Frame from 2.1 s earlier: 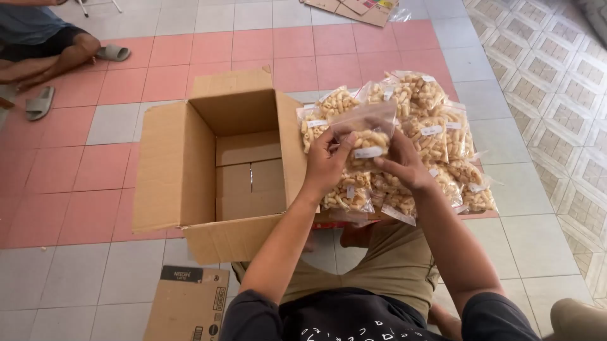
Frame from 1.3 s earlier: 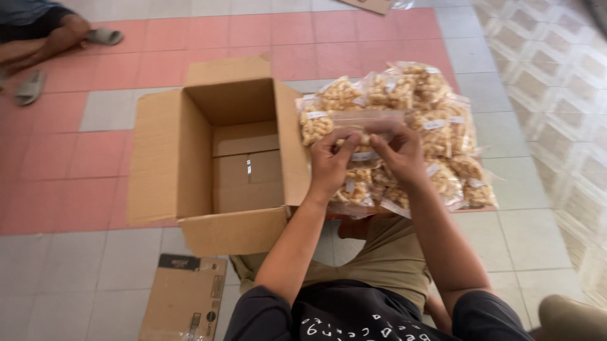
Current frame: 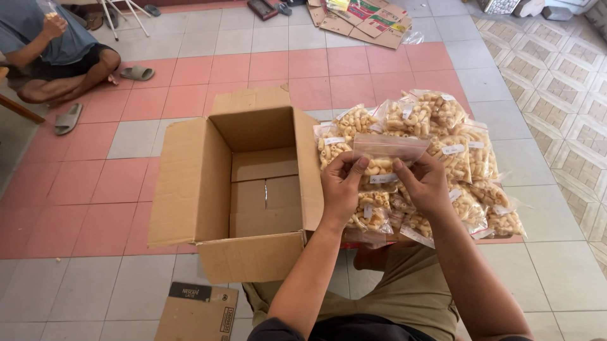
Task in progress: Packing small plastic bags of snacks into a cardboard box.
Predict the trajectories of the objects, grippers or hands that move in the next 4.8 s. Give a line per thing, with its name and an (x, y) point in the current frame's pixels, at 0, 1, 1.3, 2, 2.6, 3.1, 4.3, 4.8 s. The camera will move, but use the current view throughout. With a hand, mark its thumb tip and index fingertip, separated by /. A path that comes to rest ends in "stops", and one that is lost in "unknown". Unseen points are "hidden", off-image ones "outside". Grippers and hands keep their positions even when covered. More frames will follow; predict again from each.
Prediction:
left hand: (367, 158)/(368, 162) (375, 165)/(374, 163) (376, 166)/(377, 167) (372, 164)/(376, 171) (373, 156)/(380, 161) (377, 162)/(376, 167) (389, 178)/(369, 154) (391, 178)/(370, 152)
right hand: (395, 165)/(393, 162) (396, 170)/(393, 163) (400, 168)/(397, 168) (396, 169)/(394, 166) (396, 168)/(395, 168) (397, 164)/(396, 170) (377, 186)/(388, 142) (395, 176)/(397, 153)

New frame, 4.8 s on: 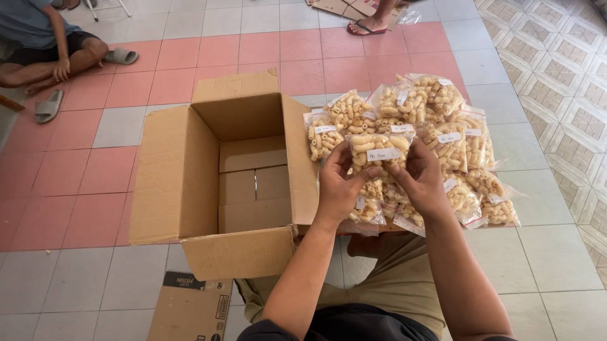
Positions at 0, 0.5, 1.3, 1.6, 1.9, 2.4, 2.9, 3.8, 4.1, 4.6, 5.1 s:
left hand: (382, 172)/(361, 144) (381, 178)/(363, 147) (376, 167)/(364, 155) (384, 176)/(368, 151) (378, 170)/(363, 144) (377, 174)/(359, 144) (377, 181)/(359, 144) (375, 175)/(361, 147) (377, 174)/(364, 147) (367, 171)/(361, 149) (362, 171)/(354, 150)
right hand: (387, 169)/(389, 144) (402, 157)/(394, 152) (396, 162)/(394, 143) (401, 155)/(400, 148) (377, 174)/(384, 161) (382, 174)/(391, 146) (388, 172)/(400, 141) (386, 170)/(391, 153) (386, 168)/(392, 154) (402, 153)/(395, 156) (374, 174)/(380, 164)

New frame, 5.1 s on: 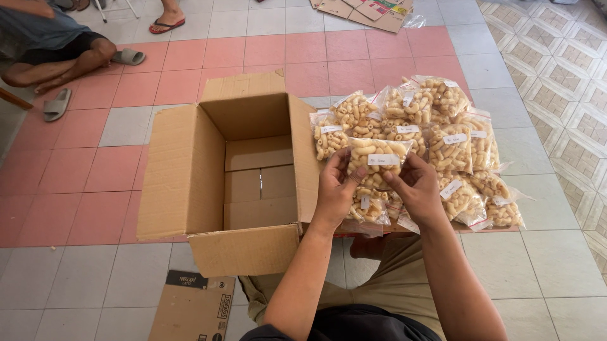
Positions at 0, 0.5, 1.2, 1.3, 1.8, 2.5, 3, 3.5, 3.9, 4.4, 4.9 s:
clear zip bag of macaroni snacks with white label: (378, 162) (372, 163) (338, 166) (328, 166) (229, 176) (229, 220) (230, 223) (222, 221) (229, 219) (244, 215) (244, 215)
left hand: (366, 170)/(359, 149) (354, 170)/(336, 147) (301, 204)/(283, 175) (287, 194)/(269, 171) (169, 203)/(169, 187) (171, 211)/(180, 188) (171, 207)/(179, 188) (171, 203)/(177, 189) (230, 185)/(229, 169) (379, 189)/(377, 171) (382, 198)/(378, 179)
right hand: (379, 173)/(385, 164) (381, 173)/(385, 164) (350, 170)/(359, 164) (338, 169)/(347, 161) (240, 179)/(247, 158) (230, 215)/(234, 203) (240, 218)/(234, 210) (218, 212)/(216, 200) (272, 181)/(267, 165) (409, 168)/(413, 154) (424, 158)/(458, 133)

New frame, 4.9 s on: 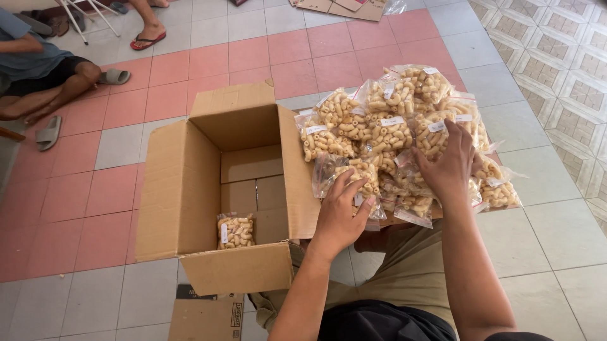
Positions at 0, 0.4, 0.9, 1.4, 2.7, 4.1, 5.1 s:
clear zip bag of macaroni snacks with white label: (434, 135) (427, 138) (362, 172) (364, 175) (369, 174) (369, 174) (362, 172)
left hand: (372, 199)/(367, 180) (372, 189)/(369, 175) (353, 172)/(355, 171) (371, 188)/(365, 180) (373, 197)/(354, 167) (367, 188)/(347, 164) (365, 188)/(349, 164)
right hand: (414, 152)/(446, 123) (414, 160)/(438, 133) (364, 198)/(391, 156) (379, 171)/(376, 173) (387, 161)/(420, 138) (379, 182)/(378, 151) (369, 186)/(374, 161)

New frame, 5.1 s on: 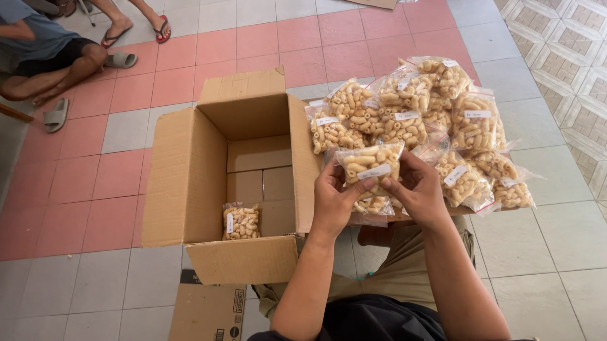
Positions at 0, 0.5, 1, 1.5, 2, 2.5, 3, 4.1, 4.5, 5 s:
clear zip bag of macaroni snacks with white label: (371, 168) (368, 166) (370, 165) (371, 165) (373, 166) (372, 168) (368, 167) (317, 162) (232, 166) (223, 172)
left hand: (377, 183)/(360, 159) (368, 174)/(355, 153) (376, 185)/(358, 156) (370, 180)/(356, 156) (371, 181)/(359, 159) (367, 179)/(356, 159) (362, 177)/(353, 159) (310, 183)/(286, 153) (220, 183)/(213, 176) (167, 193)/(184, 188)
right hand: (381, 182)/(386, 156) (383, 180)/(385, 155) (381, 185)/(387, 155) (378, 183)/(387, 150) (391, 170)/(391, 152) (381, 178)/(383, 154) (382, 173)/(381, 154) (328, 171)/(332, 145) (237, 167)/(237, 144) (217, 170)/(220, 155)

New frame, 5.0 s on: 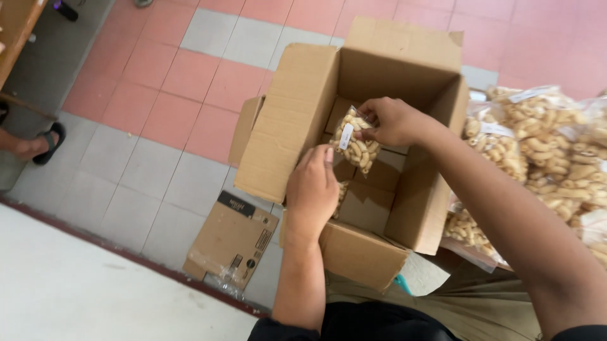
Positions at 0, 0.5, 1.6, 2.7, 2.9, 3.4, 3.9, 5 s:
clear zip bag of macaroni snacks with white label: (356, 139) (339, 153) (343, 157) (426, 184) stops
clear zip bag of macaroni snacks with white label: (525, 219) (525, 219) (525, 219) (525, 219) (548, 213) (553, 211) (589, 201) outside
left hand: (324, 155)/(335, 152) (317, 167)/(318, 135) (327, 167)/(330, 137) outside/(586, 236) (574, 270)/(546, 244) (571, 264)/(545, 228) (603, 253)/(572, 199) outside
right hand: (360, 138)/(364, 119) (342, 144)/(340, 126) (350, 146)/(346, 133) outside (571, 239)/(590, 217) (551, 233)/(601, 213) (594, 280)/(594, 255) outside

